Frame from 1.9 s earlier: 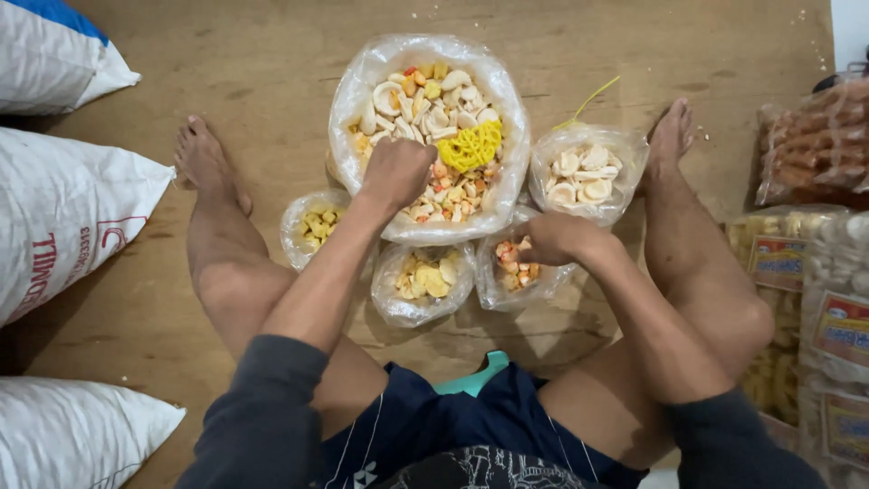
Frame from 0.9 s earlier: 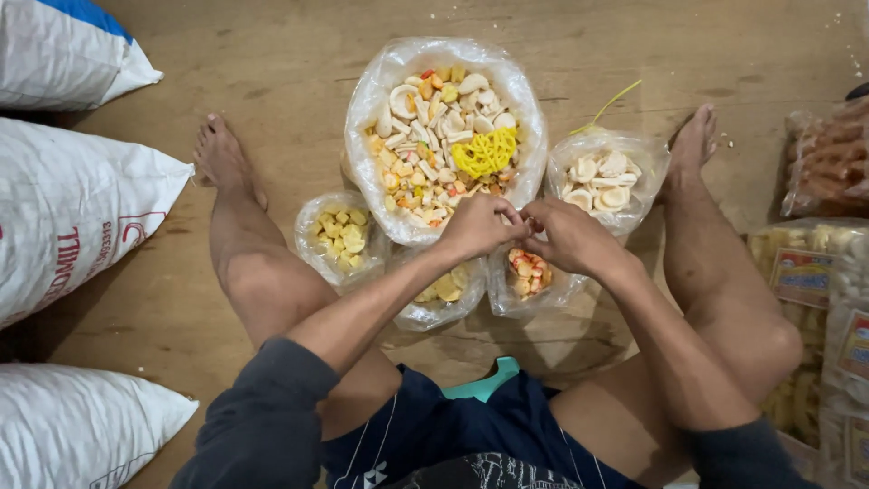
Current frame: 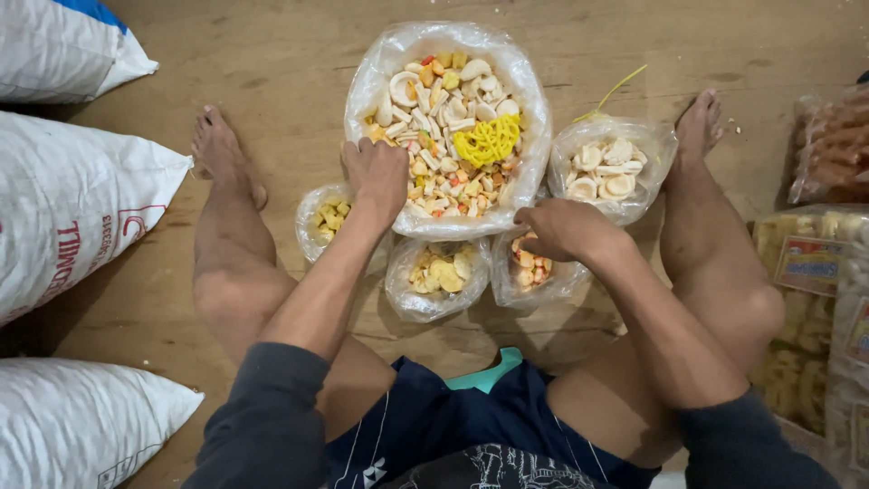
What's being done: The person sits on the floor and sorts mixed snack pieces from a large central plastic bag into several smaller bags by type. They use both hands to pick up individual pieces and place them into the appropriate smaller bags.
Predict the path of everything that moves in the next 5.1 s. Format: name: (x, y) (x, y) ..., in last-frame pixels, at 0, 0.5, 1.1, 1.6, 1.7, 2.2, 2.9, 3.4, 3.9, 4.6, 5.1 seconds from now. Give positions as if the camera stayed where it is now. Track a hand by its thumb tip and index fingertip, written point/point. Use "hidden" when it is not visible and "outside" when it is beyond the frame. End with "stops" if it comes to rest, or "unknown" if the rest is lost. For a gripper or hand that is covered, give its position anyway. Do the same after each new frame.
left hand: (394, 175)/(392, 171) (491, 207)/(494, 180) (403, 176)/(407, 167) (417, 176)/(410, 164) (422, 177)/(412, 163) (473, 192)/(475, 166) (399, 165)/(396, 161) (482, 199)/(483, 194) (422, 155)/(426, 142) (405, 149)/(408, 142) (468, 190)/(470, 184)
right hand: (527, 246)/(522, 229) (488, 198)/(496, 200) (535, 230)/(534, 217) (533, 231)/(527, 216) (526, 226)/(525, 215) (488, 192)/(484, 188) (509, 208)/(508, 204) (489, 201)/(490, 186) (528, 245)/(522, 228) (521, 214)/(519, 202) (495, 196)/(491, 182)

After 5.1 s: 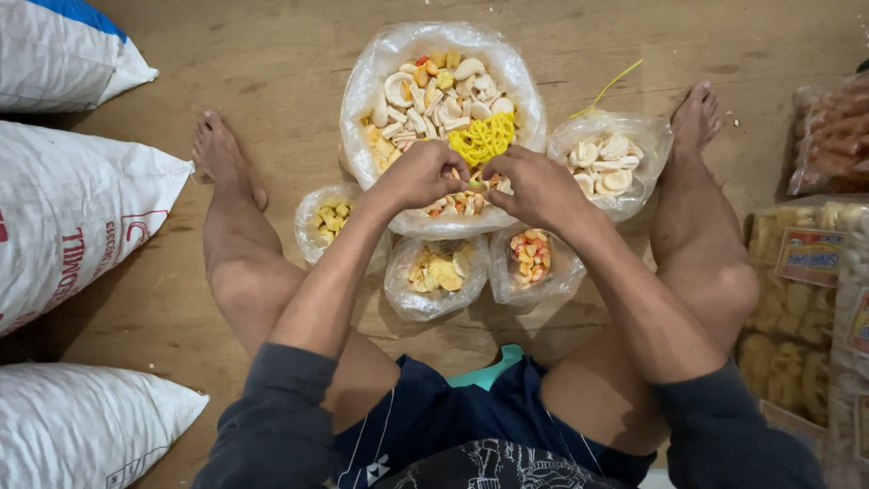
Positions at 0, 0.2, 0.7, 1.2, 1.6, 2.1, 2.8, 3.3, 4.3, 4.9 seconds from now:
left hand: (464, 190)/(466, 183) (464, 188)/(468, 177) (418, 153)/(430, 143) (413, 154)/(420, 143) (471, 173)/(471, 167) (453, 189)/(451, 186) (448, 200)/(442, 195) (450, 199)/(443, 193) (456, 196)/(453, 190) (422, 149)/(419, 147)
right hand: (491, 195)/(487, 180) (493, 199)/(492, 193) (523, 225)/(514, 211) (525, 223)/(520, 210) (505, 191)/(501, 166) (525, 230)/(526, 227) (530, 226)/(528, 210) (506, 214)/(497, 187) (591, 180)/(601, 178) (490, 170)/(493, 159)

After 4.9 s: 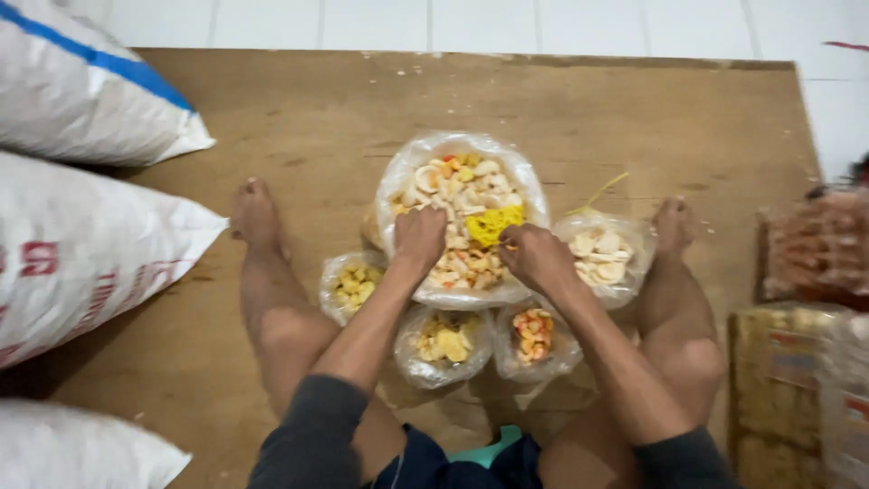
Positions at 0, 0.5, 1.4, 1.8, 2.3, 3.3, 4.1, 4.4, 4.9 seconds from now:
white cracker piece: hidden hidden hidden hidden hidden hidden (522, 233) (569, 242) hidden
left hand: (439, 227)/(436, 225) (442, 219)/(438, 225) (469, 244)/(469, 234) (469, 219)/(463, 215) (469, 226)/(461, 220) (462, 215)/(480, 187) (511, 234)/(511, 222) (539, 261)/(548, 230) (585, 253)/(564, 247)
right hand: (500, 250)/(502, 241) (485, 264)/(487, 256) (538, 271)/(538, 260) (595, 262)/(605, 248) (551, 265)/(557, 250) (595, 246)/(607, 240) (542, 245)/(537, 216) (576, 251)/(574, 239) (612, 265)/(641, 230)

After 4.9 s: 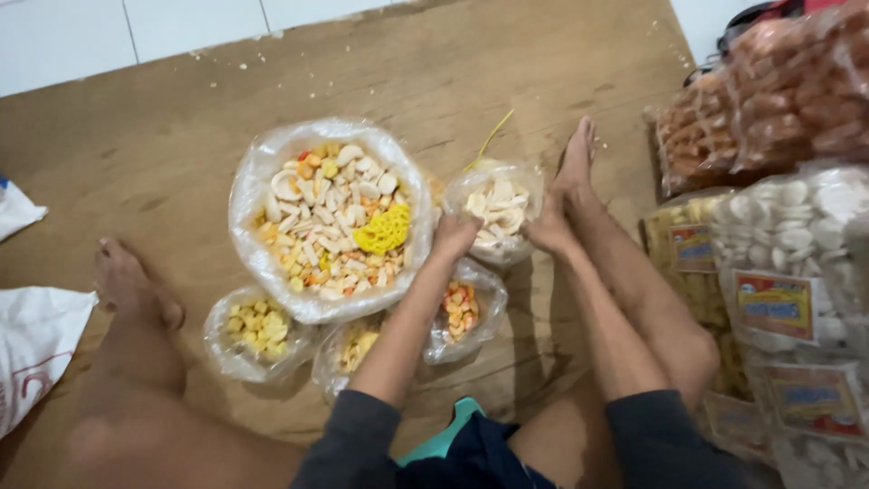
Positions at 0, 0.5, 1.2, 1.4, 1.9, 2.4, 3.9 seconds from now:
small plastic bag of white crackers: (494, 212) (500, 218) (501, 213) (509, 206) (496, 211) (471, 225) (471, 225)
left hand: (483, 215)/(465, 212) (478, 205)/(467, 220) (487, 220)/(495, 207) (479, 218)/(468, 187) (476, 243)/(454, 195) (382, 262)/(344, 201) (326, 260)/(328, 247)
right hand: (506, 223)/(526, 177) (527, 188)/(528, 199) (524, 228)/(513, 202) (541, 217)/(536, 187) (524, 225)/(530, 185) (443, 245)/(426, 206) (420, 216)/(422, 208)

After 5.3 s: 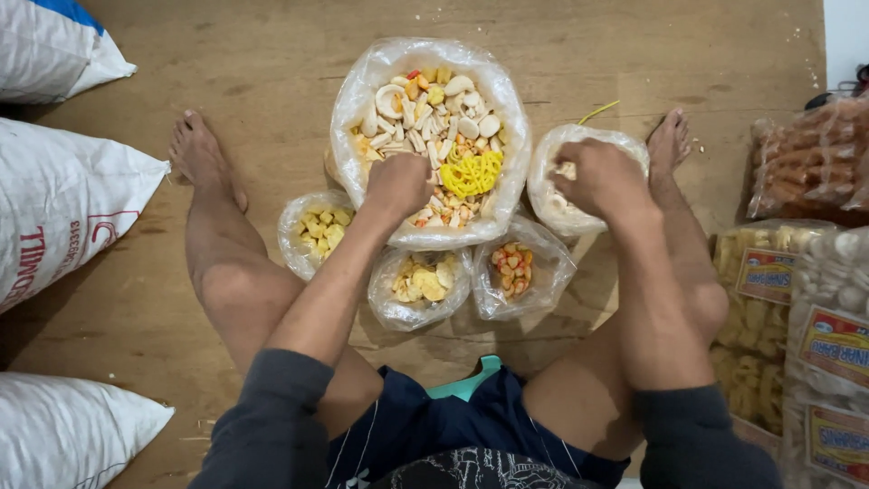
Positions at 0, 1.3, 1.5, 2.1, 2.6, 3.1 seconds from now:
left hand: (430, 196)/(427, 188) (420, 191)/(423, 197) (426, 189)/(426, 194) (428, 190)/(427, 187) (431, 185)/(431, 182) (437, 180)/(438, 175)
right hand: (554, 179)/(558, 167) (487, 220)/(482, 205) (480, 215)/(473, 189) (460, 203)/(455, 183) (460, 199)/(450, 175) (512, 182)/(504, 165)

